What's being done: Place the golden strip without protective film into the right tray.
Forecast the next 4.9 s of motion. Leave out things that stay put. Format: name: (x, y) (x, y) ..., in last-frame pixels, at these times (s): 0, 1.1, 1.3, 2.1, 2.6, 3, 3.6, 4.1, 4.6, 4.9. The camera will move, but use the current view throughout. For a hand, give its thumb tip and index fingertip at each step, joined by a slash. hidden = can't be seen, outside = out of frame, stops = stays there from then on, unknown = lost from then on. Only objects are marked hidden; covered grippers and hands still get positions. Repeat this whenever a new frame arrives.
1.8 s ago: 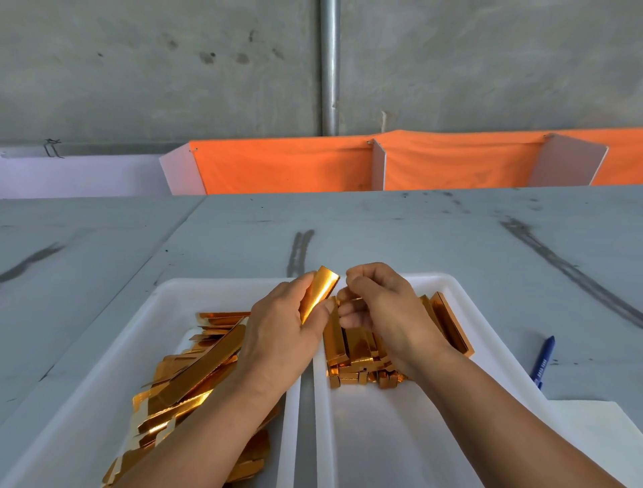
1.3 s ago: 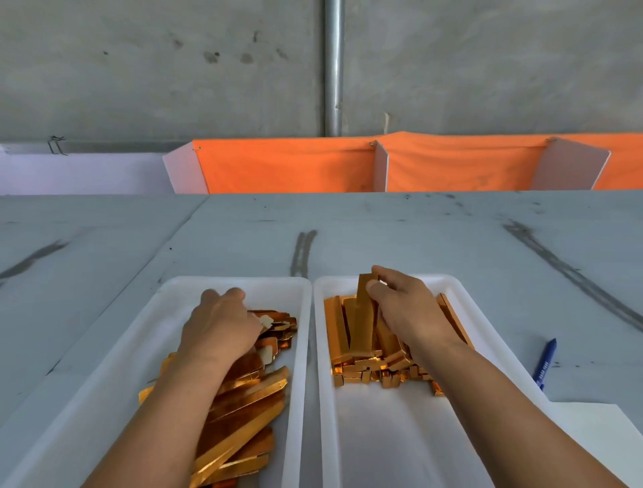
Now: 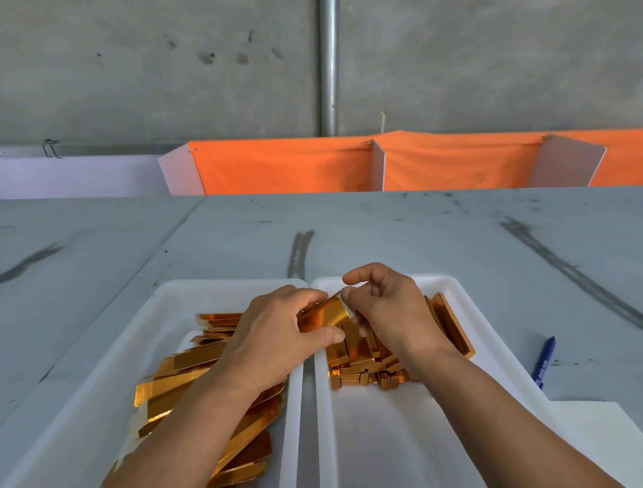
golden strip: (320, 316) (321, 299) (321, 299) (329, 302) (329, 301) (322, 296) (321, 295) (332, 299) (334, 300) (338, 301)
left hand: (346, 331)/(329, 285) (338, 306)/(321, 309) (339, 305)/(319, 308) (347, 307)/(327, 300) (348, 309)/(329, 297) (342, 300)/(325, 296) (343, 300)/(324, 296) (350, 306)/(330, 297) (357, 311)/(342, 272) (357, 310)/(346, 273)
right hand: (345, 287)/(342, 282) (346, 282)/(342, 281) (346, 285)/(344, 292) (348, 277)/(339, 274) (348, 278)/(335, 286) (340, 285)/(327, 277) (341, 281)/(328, 271) (354, 272)/(340, 281) (346, 278)/(339, 284) (347, 283)/(345, 285)

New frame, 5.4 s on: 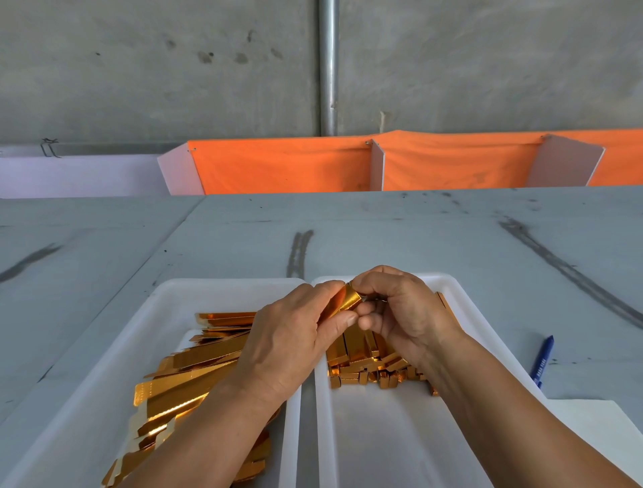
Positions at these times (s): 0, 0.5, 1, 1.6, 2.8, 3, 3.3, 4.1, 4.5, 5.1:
golden strip: (341, 302) (338, 302) (330, 299) (327, 297) (304, 258) (312, 277) (318, 285) (326, 295) (333, 297) (333, 300)
left hand: (357, 313)/(345, 276) (355, 312)/(344, 277) (348, 308)/(337, 268) (343, 307)/(330, 267) (320, 272)/(321, 262) (328, 285)/(316, 285) (337, 298)/(317, 285) (346, 304)/(328, 286) (353, 309)/(335, 287) (352, 311)/(337, 286)
right hand: (350, 287)/(351, 289) (350, 287)/(349, 291) (354, 288)/(339, 287) (347, 289)/(337, 290) (333, 301)/(325, 308) (346, 275)/(339, 271) (338, 275)/(335, 266) (348, 280)/(334, 282) (359, 273)/(354, 266) (363, 280)/(342, 286)

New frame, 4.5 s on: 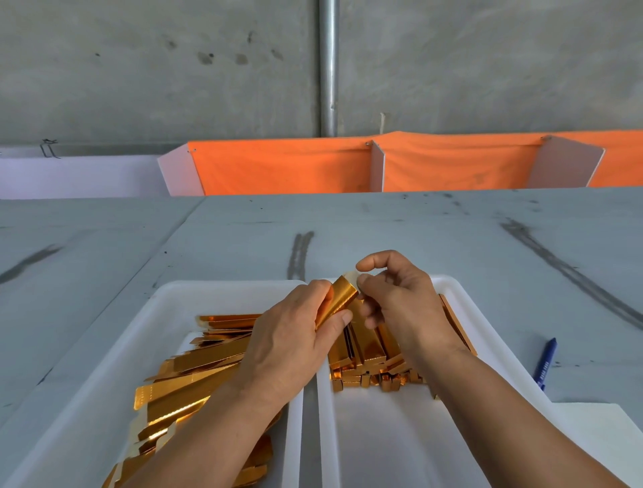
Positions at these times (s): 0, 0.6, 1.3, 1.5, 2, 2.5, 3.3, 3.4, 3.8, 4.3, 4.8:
right hand: (362, 275)/(356, 269) (365, 282)/(344, 288) (367, 278)/(351, 272) (375, 269)/(354, 270) (350, 271)/(345, 277) (344, 280)/(344, 280) (351, 283)/(347, 287) (356, 284)/(345, 287) (350, 286)/(348, 286) (352, 279)/(339, 276) (351, 281)/(344, 282)

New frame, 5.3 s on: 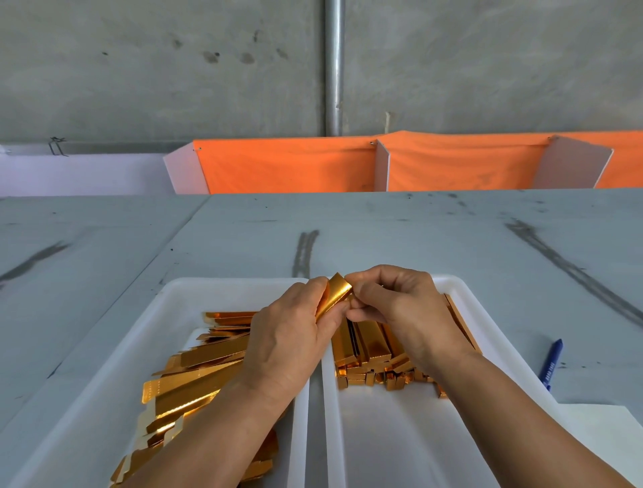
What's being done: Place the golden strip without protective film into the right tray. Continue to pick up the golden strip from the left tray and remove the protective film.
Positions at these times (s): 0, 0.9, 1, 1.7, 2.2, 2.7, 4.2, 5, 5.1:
golden strip: (333, 295) (342, 298) (343, 298) (371, 337) stops
golden strip: hidden hidden hidden hidden (312, 292) (335, 299) (342, 300) (333, 290) (331, 289)
left hand: (352, 305)/(333, 277) (358, 310)/(342, 282) (357, 309)/(342, 294) (250, 343)/(256, 328) (321, 303)/(314, 277) (347, 311)/(337, 296) (358, 313)/(338, 306) (349, 302)/(326, 302) (347, 301)/(324, 301)
right hand: (355, 283)/(344, 281) (360, 274)/(358, 277) (364, 271)/(359, 274) (366, 284)/(374, 246) (355, 270)/(348, 262) (365, 275)/(355, 265) (359, 275)/(352, 275) (358, 282)/(340, 271) (355, 287)/(338, 273)

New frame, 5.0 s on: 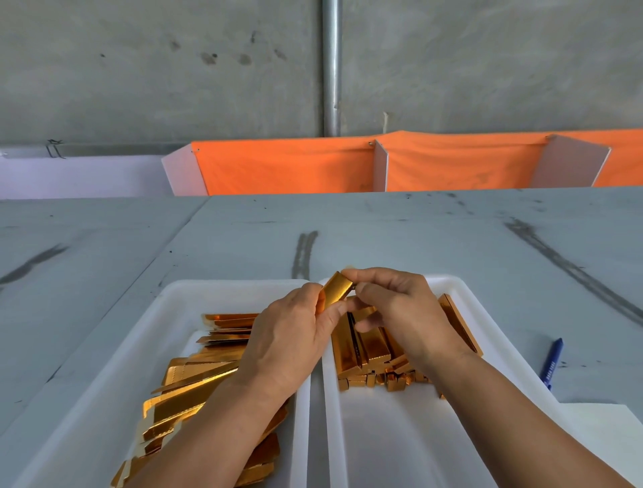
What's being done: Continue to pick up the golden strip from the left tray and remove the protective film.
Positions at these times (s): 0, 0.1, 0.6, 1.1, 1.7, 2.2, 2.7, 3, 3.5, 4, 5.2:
golden strip: (334, 292) (331, 291) (344, 295) (348, 299) (351, 301) (351, 303) (346, 305) (347, 305) (341, 295) (339, 295) (335, 289)
left hand: (350, 304)/(326, 303) (348, 302)/(324, 302) (360, 311)/(335, 300) (365, 314)/(343, 294) (365, 312)/(344, 296) (366, 315)/(347, 298) (362, 318)/(343, 301) (363, 318)/(344, 304) (357, 307)/(336, 305) (356, 309)/(335, 309) (347, 299)/(313, 237)
right hand: (359, 283)/(340, 272) (356, 288)/(338, 274) (365, 265)/(349, 277) (357, 279)/(354, 282) (360, 282)/(360, 287) (362, 285)/(368, 292) (365, 288)/(358, 290) (363, 285)/(358, 287) (361, 282)/(354, 281) (355, 281)/(351, 283) (361, 284)/(361, 284)

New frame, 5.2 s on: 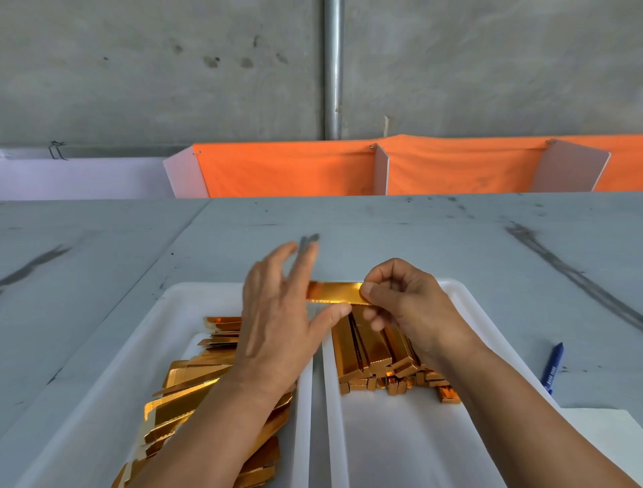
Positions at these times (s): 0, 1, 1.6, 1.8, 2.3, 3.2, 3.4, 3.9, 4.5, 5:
golden strip: (337, 293) (328, 288) (331, 297) (336, 300) (343, 306) (346, 309) (346, 309) (345, 306) (344, 302) (349, 306)
left hand: (349, 303)/(316, 240) (347, 299)/(327, 296) (353, 306)/(337, 273) (357, 309)/(343, 273) (366, 316)/(352, 275) (367, 316)/(354, 274) (369, 320)/(353, 274) (365, 318)/(353, 289) (363, 315)/(351, 280) (370, 318)/(356, 283)
right hand: (363, 287)/(363, 287) (353, 278)/(356, 275) (350, 289)/(338, 281) (355, 285)/(341, 286) (363, 281)/(354, 276) (367, 282)/(351, 281) (366, 283)/(355, 281) (362, 289)/(358, 275) (355, 282)/(349, 281) (357, 292)/(359, 291)

